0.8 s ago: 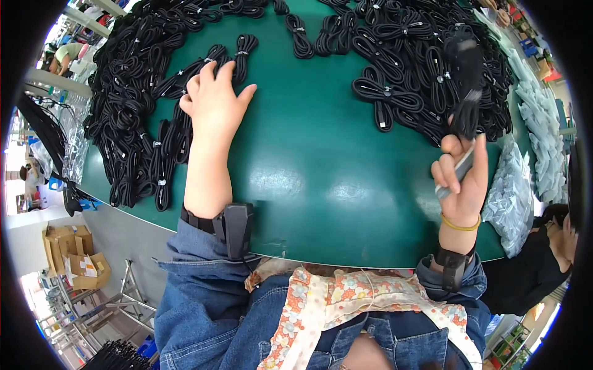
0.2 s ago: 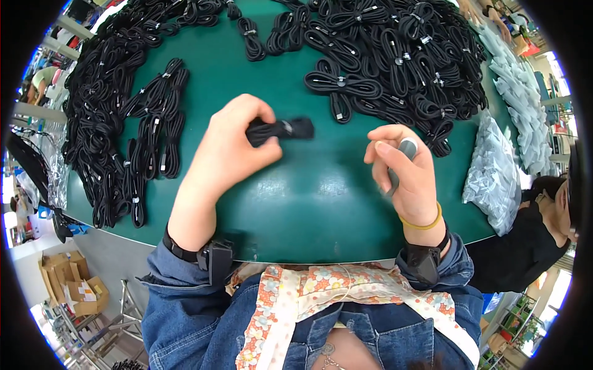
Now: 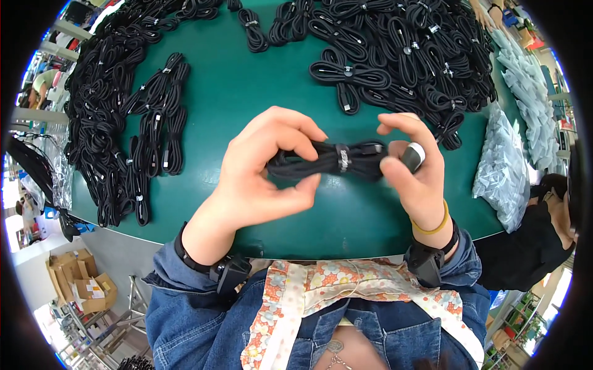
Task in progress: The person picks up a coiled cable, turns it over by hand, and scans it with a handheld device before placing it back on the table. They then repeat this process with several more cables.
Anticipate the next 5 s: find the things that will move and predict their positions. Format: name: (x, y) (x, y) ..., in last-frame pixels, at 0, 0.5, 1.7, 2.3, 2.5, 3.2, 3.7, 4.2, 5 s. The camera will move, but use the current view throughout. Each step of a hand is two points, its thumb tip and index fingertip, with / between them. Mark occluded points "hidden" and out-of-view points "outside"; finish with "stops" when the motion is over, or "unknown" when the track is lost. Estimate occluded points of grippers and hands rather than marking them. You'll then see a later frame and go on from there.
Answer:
coiled black cable: (334, 159) (350, 154) (336, 205) hidden hidden hidden hidden hidden hidden
coiled black cable: (175, 83) (175, 83) hidden (263, 96) (329, 135) (346, 163) (350, 157) (344, 147) (337, 150)
small gray and white handheld device: (410, 159) (423, 184) (382, 172) (418, 159) (415, 168) (435, 157) (431, 156) (417, 158) (420, 169)
left hand: (304, 170)/(302, 154) (314, 171)/(301, 147) (222, 80)/(205, 71) (215, 82)/(226, 80) (276, 114)/(298, 123) (266, 115)/(317, 147) (323, 194)/(324, 135) (312, 179)/(309, 123) (300, 156)/(288, 90)
right hand: (385, 155)/(384, 116) (378, 195)/(400, 129) (375, 170)/(357, 166) (417, 131)/(394, 108) (413, 151)/(387, 119) (418, 151)/(393, 139) (419, 153)/(399, 118) (397, 147)/(393, 109) (382, 173)/(394, 128)

